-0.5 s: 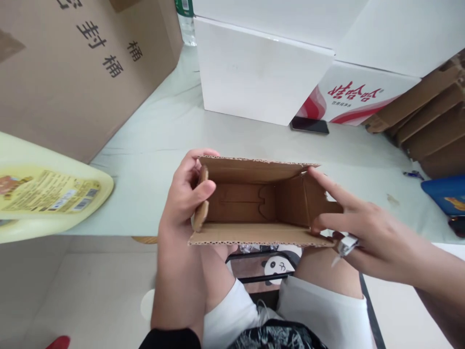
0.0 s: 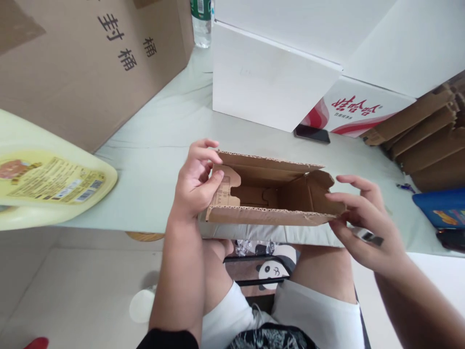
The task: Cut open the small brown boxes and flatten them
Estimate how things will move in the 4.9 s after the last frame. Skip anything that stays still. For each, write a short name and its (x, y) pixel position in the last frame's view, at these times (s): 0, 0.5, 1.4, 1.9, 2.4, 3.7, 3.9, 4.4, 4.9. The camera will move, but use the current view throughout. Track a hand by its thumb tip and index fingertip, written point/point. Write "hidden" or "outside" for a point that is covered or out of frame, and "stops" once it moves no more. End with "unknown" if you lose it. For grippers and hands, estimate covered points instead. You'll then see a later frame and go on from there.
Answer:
small brown cardboard box: (270, 190) (266, 185) (267, 193) (289, 177) (278, 181) (265, 189) (266, 189) (271, 189) (278, 187)
white utility knife: (365, 236) (338, 233) (329, 190) (338, 202) (348, 213) (286, 192) (291, 192) (348, 214) (338, 206)
right hand: (332, 219)/(319, 203) (311, 223)/(312, 198) (312, 189)/(310, 186) unknown

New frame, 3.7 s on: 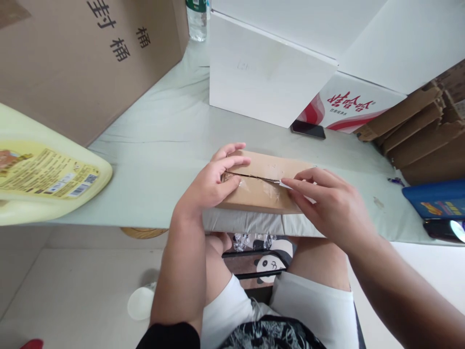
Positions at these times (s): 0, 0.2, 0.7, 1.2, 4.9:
small brown cardboard box: (263, 182) (265, 182) (271, 182) (284, 180) (284, 170)
white utility knife: (285, 184) (289, 184) (342, 206) (326, 199) hidden
left hand: (238, 177)/(252, 164) (238, 177)/(251, 163) (238, 175)/(248, 154) (253, 170)/(254, 142) (210, 144)/(203, 138)
right hand: (294, 186)/(280, 185) (299, 187)/(289, 187) (340, 208)/(333, 201) (333, 201)/(323, 192) unknown

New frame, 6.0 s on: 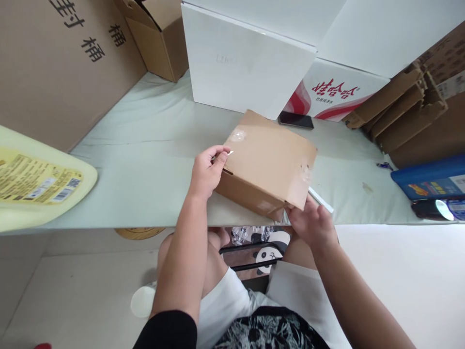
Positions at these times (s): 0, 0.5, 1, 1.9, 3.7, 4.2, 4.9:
small brown cardboard box: (267, 165) (251, 168) (243, 175) (344, 168) (415, 110) (418, 104) (423, 94)
stack of flattened cardboard boxes: (395, 102) (395, 102) (395, 102) (395, 102) (395, 102) (396, 98) (398, 91)
left hand: (225, 153)/(230, 152) (219, 160)/(219, 156) (225, 174)/(222, 162) (257, 163)/(255, 140) (260, 181)/(259, 171) stops
right hand: (317, 200)/(291, 192) (295, 185)/(301, 173) (262, 190)/(263, 173) (300, 225)/(296, 197) (383, 116)/(388, 113) unknown

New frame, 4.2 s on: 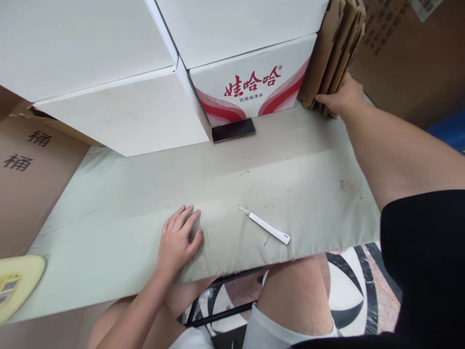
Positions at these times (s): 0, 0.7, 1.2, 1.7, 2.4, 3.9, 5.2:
small brown cardboard box: (380, 50) (367, 40) (367, 40) hidden hidden hidden hidden
left hand: (197, 229)/(199, 213) (199, 228)/(201, 213) (203, 232)/(205, 214) (154, 213)/(173, 210) (61, 231)/(84, 225) outside/(23, 253) outside/(19, 252)

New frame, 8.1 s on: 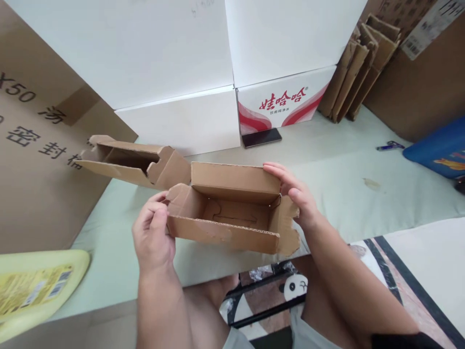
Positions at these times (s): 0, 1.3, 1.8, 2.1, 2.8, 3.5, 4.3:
white utility knife: (315, 222) (315, 222) (315, 222) (315, 222) (289, 187) (361, 162) (291, 211)
small brown cardboard box: (231, 208) (218, 203) (228, 185) (233, 193) (232, 195) (248, 197) (249, 203)
left hand: (168, 205)/(164, 219) (175, 205)/(179, 197) (227, 206)/(228, 211) (213, 212)/(210, 198) (234, 220)/(242, 201) (250, 229)/(256, 207) (257, 234)/(256, 202)
right hand: (289, 189)/(262, 170) (271, 175)/(256, 179) (264, 201)/(245, 185) (261, 196)/(243, 198) (288, 188)/(286, 187) (315, 162)/(310, 149) (264, 201)/(266, 198)

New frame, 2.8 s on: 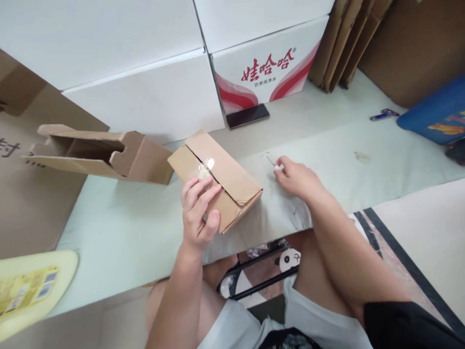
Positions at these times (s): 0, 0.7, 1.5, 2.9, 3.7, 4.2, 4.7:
white utility knife: (278, 168) (348, 133) (274, 193) (269, 197) (304, 164) hidden hidden
small brown cardboard box: (217, 181) (231, 183) (229, 189) (229, 187) (235, 187) stops
left hand: (215, 208)/(222, 187) (232, 216)/(237, 193) (239, 220)/(237, 188) (239, 219)/(240, 190) (228, 222)/(230, 192) (233, 219)/(234, 190) (252, 223)/(248, 193)
right hand: (276, 169)/(274, 169) (296, 136)/(293, 122) (244, 186)/(246, 182) (245, 190)/(247, 190) (282, 156)/(283, 148) (258, 167)/(254, 149) (258, 178)/(239, 168)

